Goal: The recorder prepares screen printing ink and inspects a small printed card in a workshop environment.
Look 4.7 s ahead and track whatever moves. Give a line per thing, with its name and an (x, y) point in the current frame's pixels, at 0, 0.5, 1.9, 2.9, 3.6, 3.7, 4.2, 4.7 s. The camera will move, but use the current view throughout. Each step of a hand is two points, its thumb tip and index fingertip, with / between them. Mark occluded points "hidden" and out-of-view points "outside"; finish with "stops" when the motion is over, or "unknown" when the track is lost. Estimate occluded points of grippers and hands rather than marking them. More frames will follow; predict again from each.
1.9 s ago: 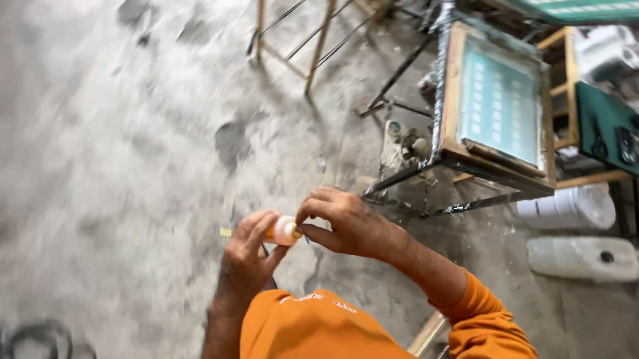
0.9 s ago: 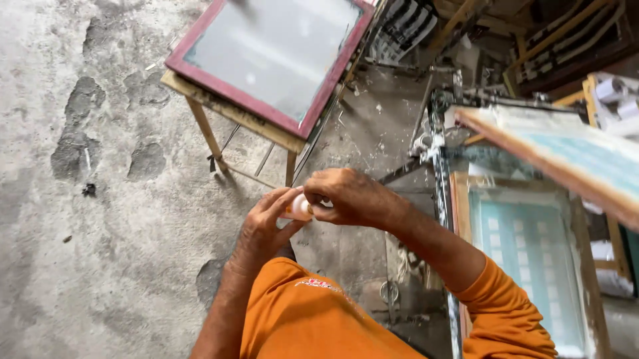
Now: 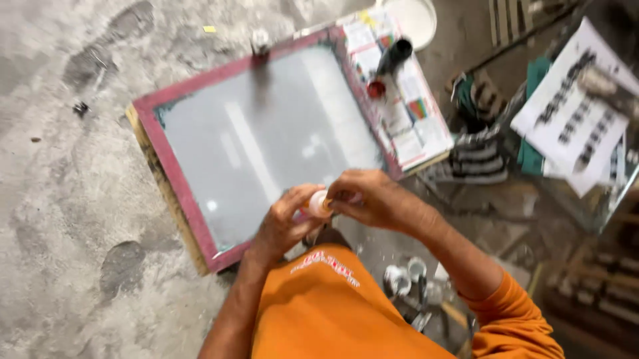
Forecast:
small plastic bottle of orange liquid: (316, 205) (336, 190) (390, 106) (422, 88) (418, 93) (418, 87) (410, 78) (381, 62)
small yellowish bottle cap: (327, 204) hidden hidden (427, 93) (426, 94) (425, 89) (421, 78) (399, 104)
left hand: (326, 221)/(321, 189) (345, 205)/(333, 176) (392, 123)/(385, 97) (422, 105)/(414, 84) (419, 110)/(414, 87) (417, 106)/(412, 82) (410, 98)/(404, 76) (383, 81)/(370, 60)
right hand: (334, 207)/(333, 196) (348, 189)/(355, 181) (385, 90)/(395, 97) (447, 68)/(436, 81) (430, 93)/(432, 86) (429, 87)/(431, 79) (421, 84)/(426, 75) (402, 108)/(401, 103)

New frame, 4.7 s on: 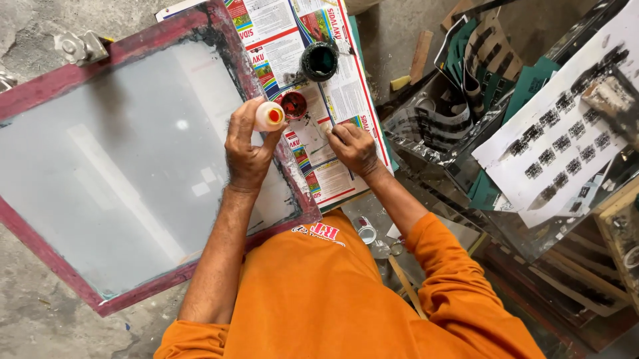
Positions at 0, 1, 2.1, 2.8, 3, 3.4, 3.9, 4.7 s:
small plastic bottle of orange liquid: (269, 117) (281, 61) (278, 62) (279, 62) (275, 58) (288, 59) stops
dark green ink jar: (318, 62) (314, 72) (307, 72) (309, 71) (313, 75) (333, 91) (318, 149) (194, 258)
thin wooden stirring stick: hidden hidden hidden hidden (316, 88) (337, 104) (324, 162) (189, 281)
left hand: (286, 125)/(262, 100) (280, 73)/(281, 40) (273, 67)/(281, 40) (279, 71)/(277, 41) (288, 75)/(275, 37) (301, 74)/(290, 39) (304, 174)/(292, 120) (207, 264)/(170, 249)
right hand: (331, 134)/(328, 131) (300, 92)/(323, 50) (298, 95)/(315, 48) (299, 95)/(315, 48) (302, 96)/(320, 49) (324, 113)/(342, 69) (312, 174)/(325, 124) (205, 279)/(193, 276)

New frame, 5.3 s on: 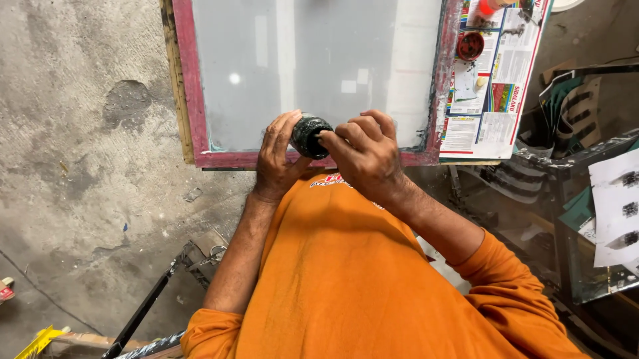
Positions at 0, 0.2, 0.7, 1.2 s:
dark green ink jar: (310, 137) (314, 129) (305, 121) (295, 112)
thin wooden stirring stick: (318, 135) (330, 140) (328, 128) (311, 117)
left hand: (320, 151)/(298, 116) (317, 140)/(299, 109) (315, 129)/(287, 103) (305, 119)/(278, 88)
right hand: (329, 146)/(325, 139) (338, 143)/(333, 135) (332, 129)/(333, 128) (325, 122)/(316, 113)

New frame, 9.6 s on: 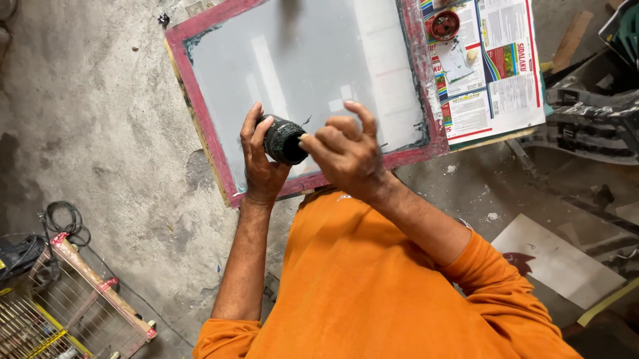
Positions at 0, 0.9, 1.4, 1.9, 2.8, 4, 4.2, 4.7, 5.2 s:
dark green ink jar: (285, 141) (289, 139) (297, 134) (289, 128) (280, 129) (277, 136) (280, 132) (295, 126) (324, 127)
thin wooden stirring stick: (301, 141) hidden hidden (315, 133) (286, 143) (287, 138) (285, 145) (301, 130) (312, 143)
left hand: (301, 142)/(270, 121) (310, 141)/(278, 115) (317, 136)/(284, 111) (308, 130)/(272, 108) (299, 128)/(265, 103) (291, 137)/(261, 116) (293, 134)/(263, 113) (319, 133)/(280, 104) (346, 139)/(316, 106)
right hand: (304, 145)/(303, 142) (306, 151)/(300, 146) (313, 148)/(310, 146) (322, 142)/(320, 137) (297, 149)/(293, 141) (291, 141)/(291, 139) (293, 142)/(292, 141) (325, 129)/(330, 130) (328, 143)/(323, 140)

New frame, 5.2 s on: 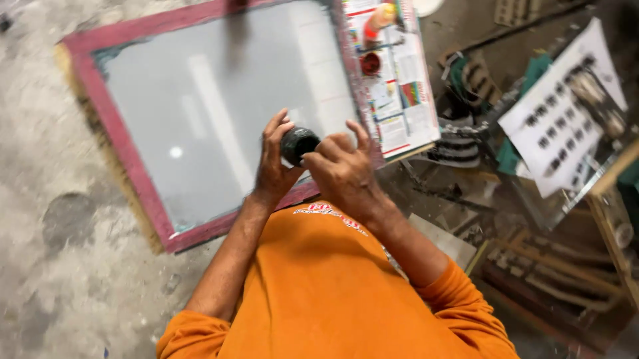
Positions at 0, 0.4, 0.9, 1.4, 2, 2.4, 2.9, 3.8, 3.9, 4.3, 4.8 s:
small plastic bottle of orange liquid: (378, 22) (378, 22) (378, 22) (378, 22) (398, 50) (413, 90) (412, 92) (411, 93) (414, 91) (411, 95) (424, 85)
dark green ink jar: (299, 146) (376, 123) (420, 103) stops
thin wooden stirring stick: (303, 160) (392, 126) (440, 96) (435, 97) (440, 97) (451, 97) stops
left hand: (315, 157)/(293, 125) (377, 138)/(377, 99) (419, 120)/(416, 85) (374, 69)/(364, 39) (394, 58)/(402, 30) (402, 102)/(419, 77) (403, 103)/(422, 80) (401, 102)/(422, 81) (402, 102)/(423, 80) (401, 104)/(421, 82) (415, 95)/(433, 67)
right hand: (317, 158)/(315, 155) (394, 130)/(397, 126) (442, 103)/(445, 93) (437, 104)/(440, 93) (441, 102)/(445, 94) (454, 103)/(458, 97) (457, 103)/(461, 97) (454, 104)/(460, 96) stops

